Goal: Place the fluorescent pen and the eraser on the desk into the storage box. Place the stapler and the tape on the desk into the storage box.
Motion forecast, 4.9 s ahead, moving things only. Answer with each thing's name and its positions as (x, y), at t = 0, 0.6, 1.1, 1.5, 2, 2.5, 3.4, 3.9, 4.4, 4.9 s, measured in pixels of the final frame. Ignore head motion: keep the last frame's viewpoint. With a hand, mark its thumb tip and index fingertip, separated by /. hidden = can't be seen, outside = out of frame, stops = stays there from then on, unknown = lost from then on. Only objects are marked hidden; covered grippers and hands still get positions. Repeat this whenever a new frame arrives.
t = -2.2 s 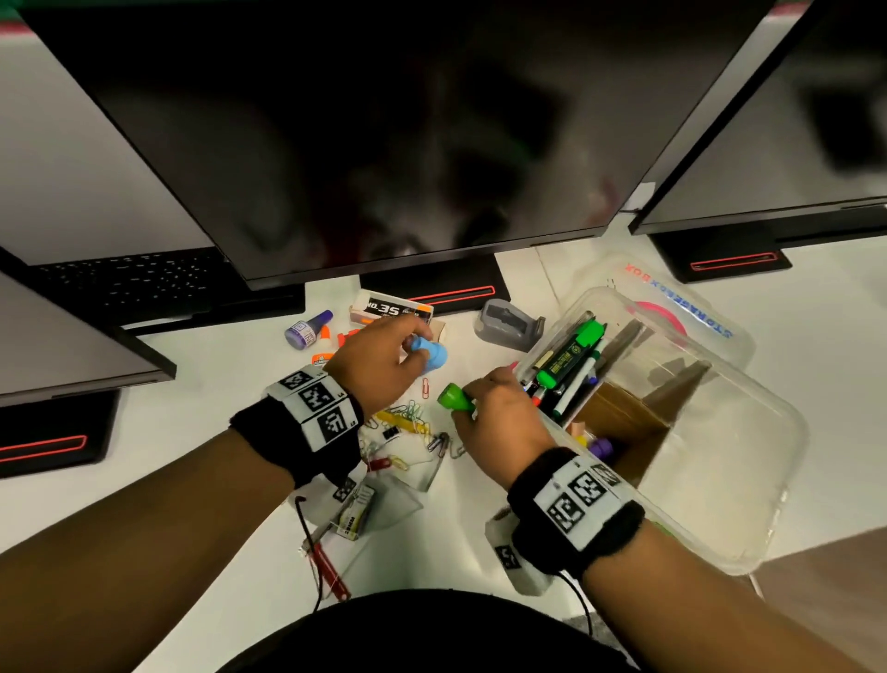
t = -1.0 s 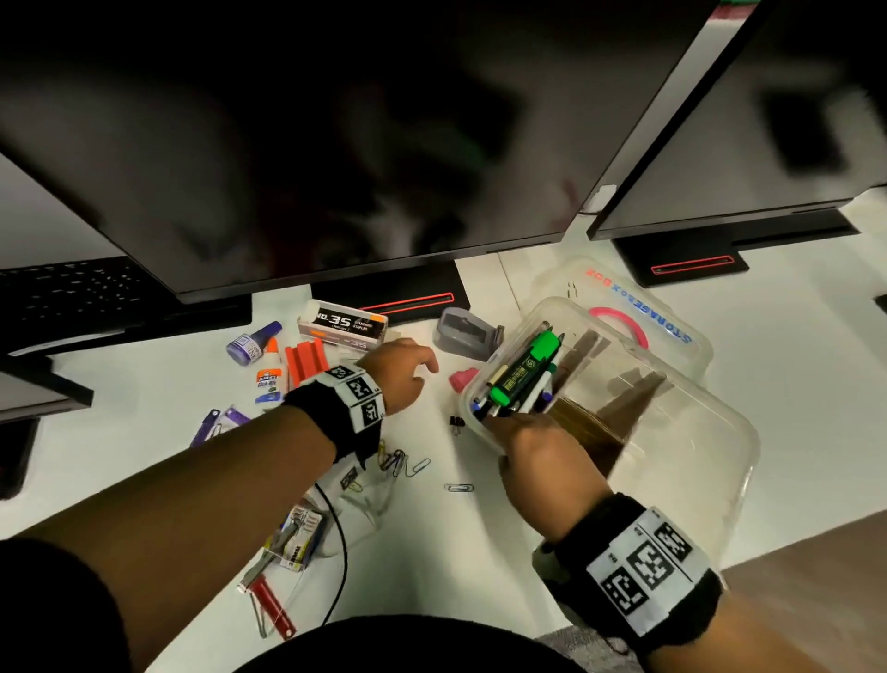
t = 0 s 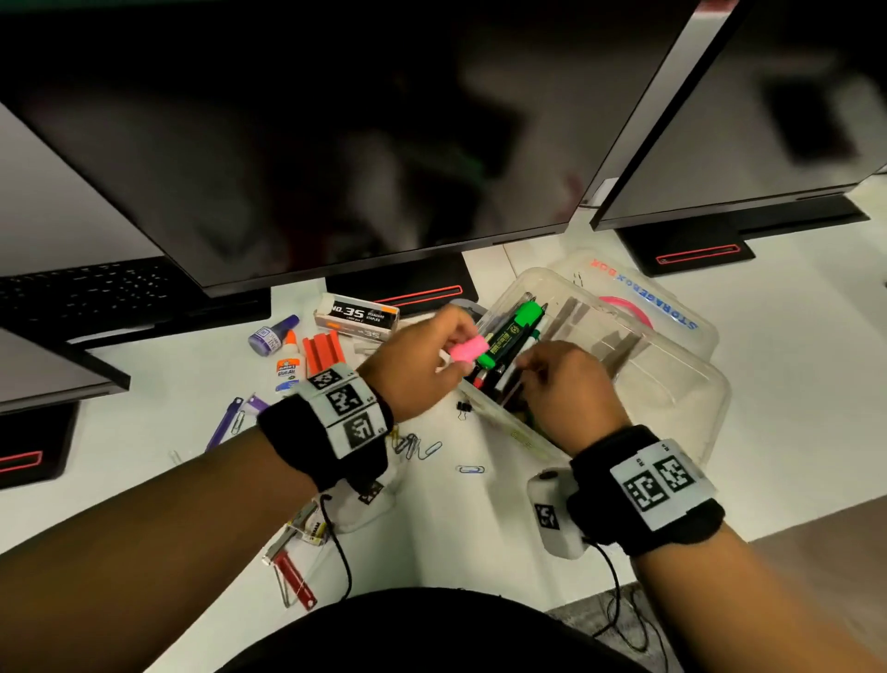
pink eraser: (468, 348) hidden hidden hidden hidden hidden hidden hidden (560, 443) (560, 443)
gray tape dispenser: (467, 308) (467, 308) (467, 308) (467, 314) (464, 313) (419, 369) (417, 390) (467, 372) (652, 419) (618, 437)
purple paper fastener: (224, 422) (224, 422) (224, 422) (213, 430) (230, 431) (219, 447) hidden hidden hidden (229, 441)
left hand: (472, 362)/(477, 333) (389, 381)/(401, 373) (258, 464)/(271, 446) (189, 490)/(193, 434) (245, 504)/(248, 445) (248, 483)/(263, 456) (264, 421)/(281, 416) (386, 375)/(401, 354) (483, 384)/(486, 381) (485, 412)/(485, 409)
right hand: (531, 367)/(515, 360) (516, 417)/(511, 429) (387, 429)/(394, 389) (406, 338)/(442, 310) (412, 346)/(448, 316) (400, 395)/(411, 383) (408, 425)/(431, 357) (463, 398)/(482, 344) (634, 417)/(656, 408) (613, 430)/(619, 431)

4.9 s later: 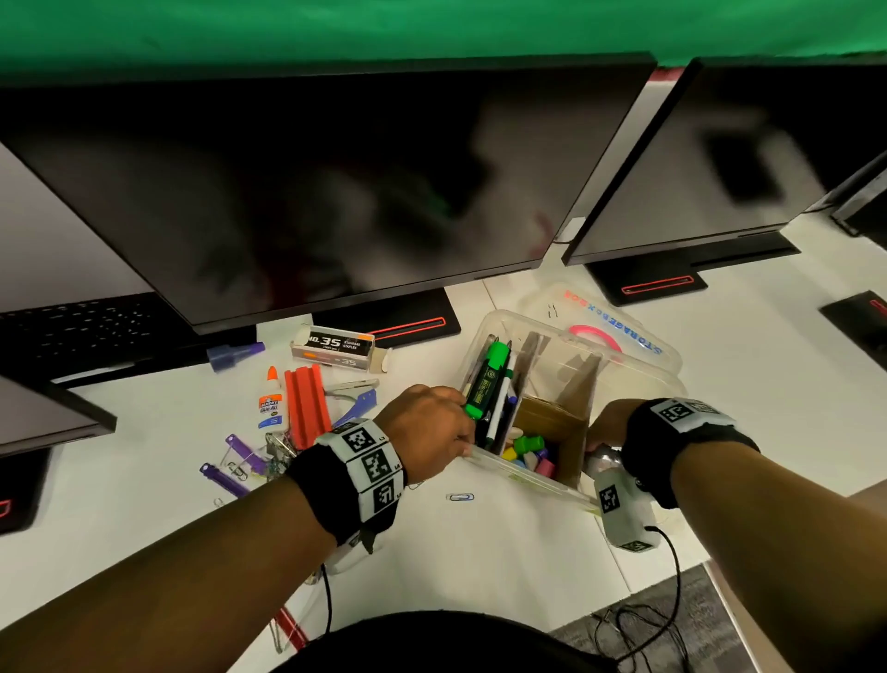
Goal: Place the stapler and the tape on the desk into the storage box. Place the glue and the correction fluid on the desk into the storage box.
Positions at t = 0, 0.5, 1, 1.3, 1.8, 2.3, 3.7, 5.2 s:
No. 35 staple box: (335, 347) (335, 347) (333, 344) (338, 346) (326, 353) (384, 360) (648, 366) (606, 399)
orange-red stapler: (308, 404) (308, 404) (308, 404) (308, 404) (308, 404) (308, 404) (308, 404) (316, 388)
clear plastic storage box: (568, 413) (567, 413) (596, 377) (596, 377) (596, 377) (596, 377) (553, 418) (563, 413)
left hand: (475, 439)/(474, 437) (476, 437)/(481, 430) (315, 411)/(323, 409) (278, 412)/(288, 405) (294, 378)/(278, 326) (380, 382)/(365, 303) (507, 373)/(513, 342) (336, 415)/(314, 380)
right hand: (594, 452)/(599, 452) (587, 406)/(592, 403) (360, 378)/(367, 380) (359, 365)/(372, 332) (358, 353)/(361, 344) (389, 347)/(384, 346) (671, 332)/(659, 333) (590, 379)/(594, 382)

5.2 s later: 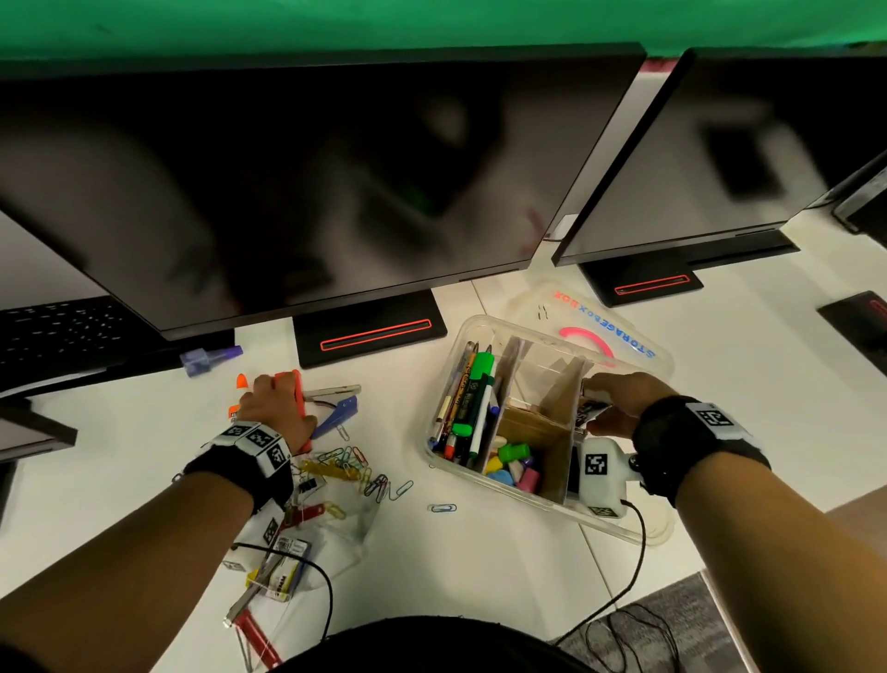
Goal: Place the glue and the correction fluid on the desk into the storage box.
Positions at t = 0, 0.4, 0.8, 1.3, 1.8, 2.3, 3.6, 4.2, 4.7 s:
orange-red stapler: (292, 395) (290, 380) (448, 383) (649, 435) (607, 426) (602, 423) (613, 416) stops
small blue stapler: (334, 411) (334, 411) (334, 411) (334, 411) (334, 411) (334, 411) (365, 396) (589, 382) hidden
left hand: (314, 424)/(292, 387) (309, 408)/(277, 340) (437, 420)/(444, 323) (480, 461)/(485, 423) (458, 471)/(465, 452) (459, 481)/(466, 461) (351, 417)/(346, 372) (438, 443)/(436, 372) (439, 476)/(439, 380)
right hand: (576, 388)/(581, 391) (585, 349)/(607, 358) (468, 357)/(472, 351) (655, 394)/(666, 390) (603, 439)/(621, 426) (605, 427)/(626, 406) (375, 371)/(403, 380) (569, 372)/(578, 365) (576, 450)/(584, 444)

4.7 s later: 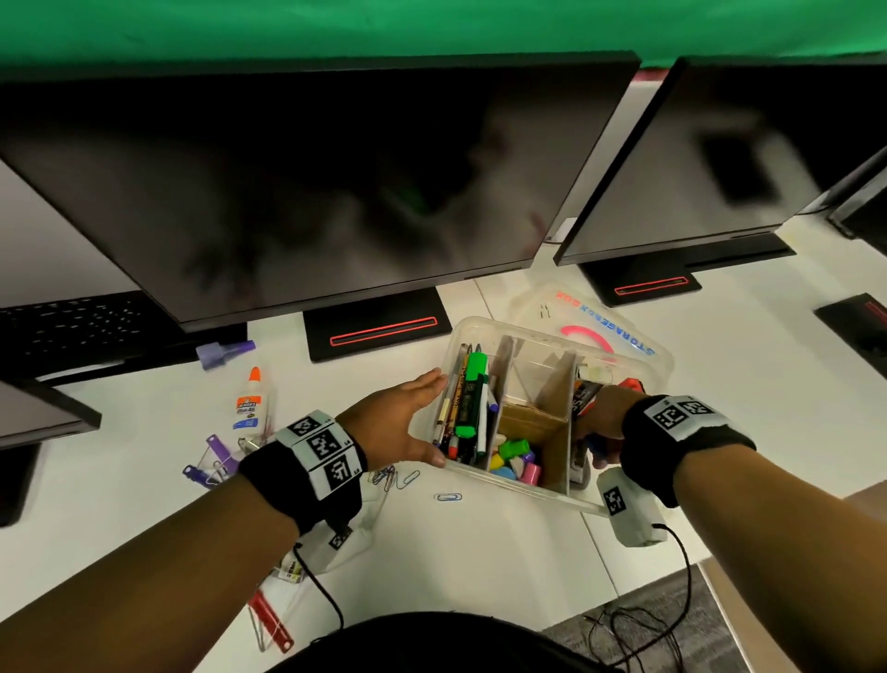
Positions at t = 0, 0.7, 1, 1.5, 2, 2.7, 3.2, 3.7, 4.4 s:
white glue bottle with orange cap: (249, 404) (249, 404) (249, 404) (249, 404) (250, 396) (246, 411) (210, 428) (361, 364) (629, 412)
purple correction fluid bottle: (222, 352) (222, 352) (222, 352) (222, 352) (222, 352) (216, 354) (249, 374) (391, 393) (656, 478)
left hand: (446, 460)/(447, 370) (366, 430)/(385, 415) (230, 461)/(250, 453) (215, 496)/(239, 485) (247, 396)/(229, 379) (227, 420)/(222, 403) (208, 440)/(204, 425) (376, 378)/(372, 361) (643, 415)/(646, 390)
right hand: (579, 439)/(586, 432) (472, 364)/(486, 370) (355, 420)/(359, 424) (295, 541)/(273, 527) (285, 424)/(283, 418) (239, 368)/(241, 350) (274, 368)/(285, 366) (410, 386)/(421, 390) (665, 467)/(687, 473)

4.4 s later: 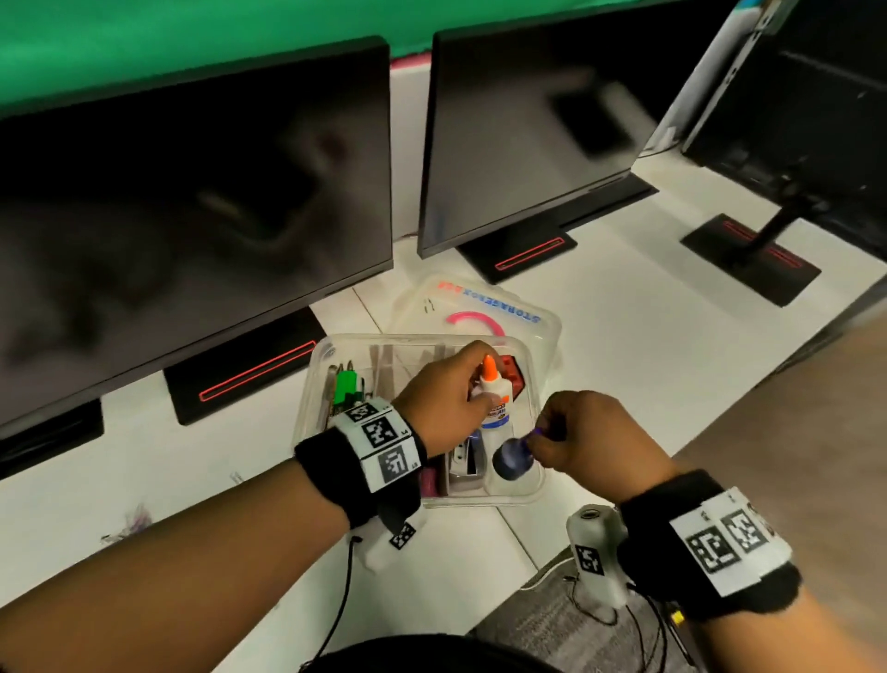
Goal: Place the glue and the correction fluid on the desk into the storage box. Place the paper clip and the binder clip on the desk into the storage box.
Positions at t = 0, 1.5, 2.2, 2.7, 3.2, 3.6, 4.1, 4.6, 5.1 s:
white glue bottle with orange cap: (492, 394) hidden (497, 427) stops
purple correction fluid bottle: (516, 457) (491, 475) (489, 461) stops
small blue and yellow staple box: (194, 638) (194, 638) (194, 638) (214, 601) (223, 550) (295, 464) (466, 449) (470, 459) hidden
purple paper fastener: (49, 612) (49, 612) (49, 612) (49, 612) (49, 612) (49, 612) (49, 612) (49, 612) (66, 610)
red paper fastener: outside outside outside outside (209, 635) (220, 643) stops
bunch of colored paper clips and fasteners: (192, 559) (192, 559) (192, 559) (192, 559) (192, 559) (192, 559) (192, 559) (192, 559) (203, 539)
left hand: (498, 396)/(496, 370) (305, 408)/(315, 401) (138, 622)/(147, 605) outside/(161, 647) (181, 627)/(183, 608) (220, 595)/(205, 597) (207, 565)/(210, 561) (192, 573)/(196, 565) (124, 581)/(134, 554)
right hand: (528, 441)/(544, 443) (500, 476)/(498, 460) (189, 604)/(168, 609) (218, 611)/(202, 573) (217, 578)/(229, 524) (298, 478)/(270, 447) (474, 448)/(439, 437) (465, 433)/(449, 451) (215, 542)/(212, 529)

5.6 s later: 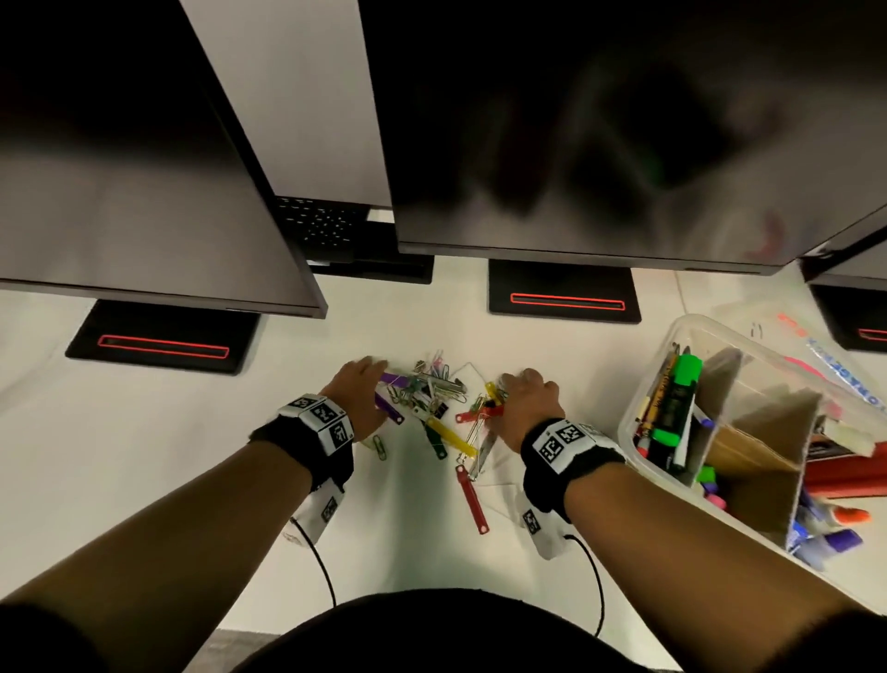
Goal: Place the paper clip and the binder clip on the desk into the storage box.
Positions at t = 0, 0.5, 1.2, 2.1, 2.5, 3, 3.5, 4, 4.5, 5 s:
purple paper fastener: (388, 408) (383, 403) (375, 395) hidden hidden hidden hidden hidden hidden hidden
bunch of colored paper clips and fasteners: (446, 409) (466, 427) (471, 430) (458, 425) (440, 422) (439, 422) (435, 416) (456, 428) (498, 449) (498, 449)
small black binder clip: hidden hidden (540, 440) (501, 411) (482, 397) (481, 407) (480, 417) (478, 428) (559, 420) (595, 416)
left hand: (389, 408)/(381, 358) (438, 394)/(450, 389) (453, 427)/(477, 418) (403, 370)/(422, 378) (409, 374)/(419, 380) (433, 389)/(440, 388) (420, 372)/(418, 369) (446, 370)/(448, 372) (501, 397)/(521, 402) (539, 409)/(540, 423)
right hand: (491, 416)/(500, 388) (545, 428)/(550, 388) (558, 450)/(546, 416) (520, 422)/(513, 425) (473, 397)/(461, 404) (447, 411)/(437, 398) (427, 425)/(423, 411) (472, 417)/(471, 428) (553, 434)/(531, 410) (560, 406)/(557, 402)

